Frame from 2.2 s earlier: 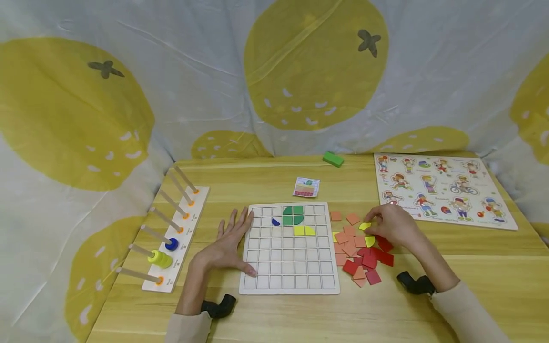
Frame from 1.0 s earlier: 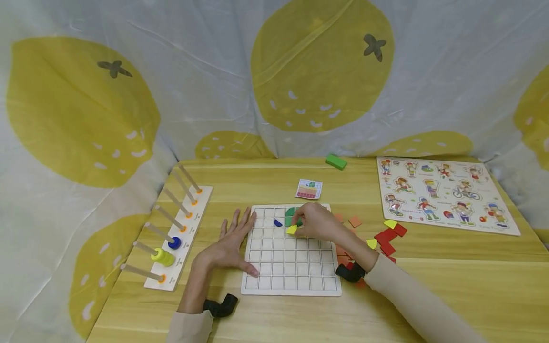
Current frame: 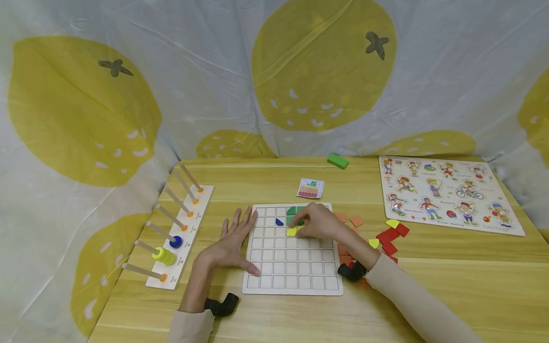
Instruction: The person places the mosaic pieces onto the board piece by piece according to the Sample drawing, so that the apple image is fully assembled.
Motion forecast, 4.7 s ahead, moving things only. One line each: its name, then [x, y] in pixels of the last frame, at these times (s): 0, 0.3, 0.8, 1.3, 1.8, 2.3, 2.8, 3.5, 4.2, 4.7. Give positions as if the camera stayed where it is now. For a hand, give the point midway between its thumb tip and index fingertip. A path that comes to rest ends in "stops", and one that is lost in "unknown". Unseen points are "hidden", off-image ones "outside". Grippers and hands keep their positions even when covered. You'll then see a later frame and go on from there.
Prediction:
yellow mosaic tile: [374, 243] [374, 243] [374, 243] [370, 233] [371, 233] [367, 228] [362, 228] [368, 222] [345, 221] [280, 230]
right hand: [289, 233] [330, 224] [364, 242] [364, 235] [368, 232] [362, 230] [354, 231] [363, 226] [335, 225] [272, 233]

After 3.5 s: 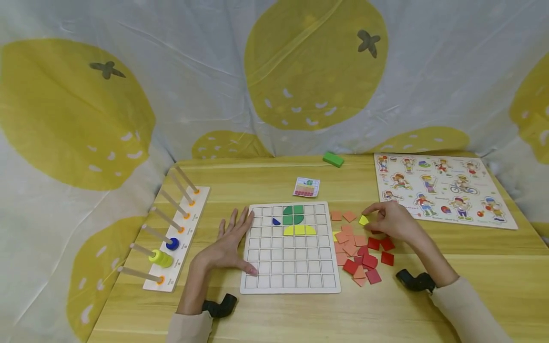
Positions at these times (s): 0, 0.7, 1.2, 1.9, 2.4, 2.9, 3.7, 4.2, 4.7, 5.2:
yellow mosaic tile: [364, 220] [341, 219] [277, 229] stops
right hand: [359, 224] [332, 224] [269, 233] [268, 233] [314, 221] [362, 230] [349, 222] [332, 236] [334, 237] [340, 230]

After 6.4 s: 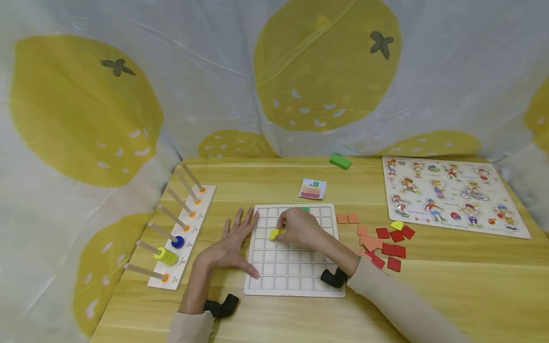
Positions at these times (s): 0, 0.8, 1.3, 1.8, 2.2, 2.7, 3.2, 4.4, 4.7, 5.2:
yellow rounded mosaic tile: [397, 225] [397, 225] [397, 225] [397, 225] [397, 224] [397, 225] [392, 228] [327, 224] [271, 231] [260, 234]
right hand: [273, 236] [266, 234] [271, 228] [372, 225] [395, 229] [396, 229] [393, 231] [324, 226] [269, 233] [257, 236]

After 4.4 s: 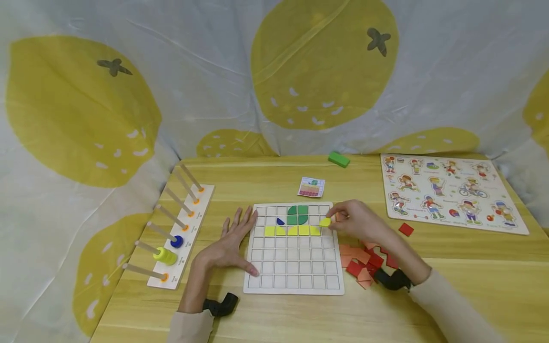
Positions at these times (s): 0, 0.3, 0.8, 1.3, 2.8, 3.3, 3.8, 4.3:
yellow rounded mosaic tile: [325, 222] [270, 230] [259, 233] stops
orange square mosaic tile: [352, 216] [352, 216] [352, 216] [352, 216] [329, 232] [316, 243] stops
right hand: [323, 225] [268, 232] [256, 234] [254, 234] [324, 233] [313, 244] stops

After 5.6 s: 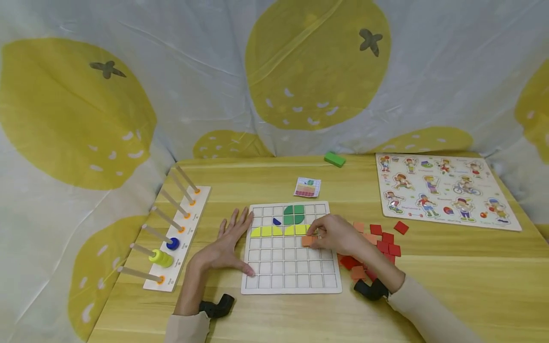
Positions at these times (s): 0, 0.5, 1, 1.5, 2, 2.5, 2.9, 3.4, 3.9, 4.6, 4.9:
orange square mosaic tile: [359, 226] [359, 226] [357, 228] [355, 230] [346, 232] [311, 236] [290, 242] stops
orange square mosaic tile: hidden hidden hidden hidden hidden hidden [365, 242] [365, 242] [364, 238] [364, 232] [363, 229]
right hand: [305, 242] [297, 243] [326, 229] [352, 231] [343, 234] [308, 240] [286, 243] [283, 243] [333, 235] [356, 235] [359, 231]

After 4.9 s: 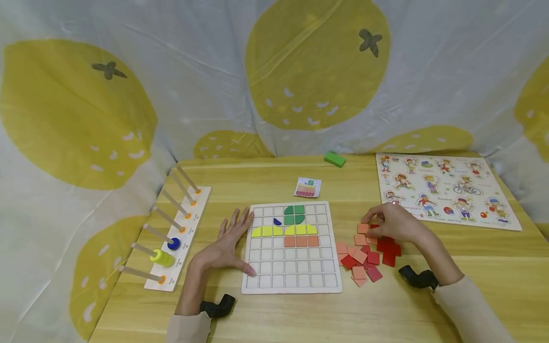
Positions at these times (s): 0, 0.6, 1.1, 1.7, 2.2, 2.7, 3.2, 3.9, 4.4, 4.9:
orange square mosaic tile: [363, 229] [286, 243] [278, 242] stops
orange square mosaic tile: [359, 239] [359, 239] [359, 239] [359, 239] [360, 239] [349, 228] [337, 224] [267, 244] stops
right hand: [359, 231] [284, 245] [274, 243] [287, 238] [355, 242] [350, 232] [332, 230] [263, 246] [258, 245] [316, 233]

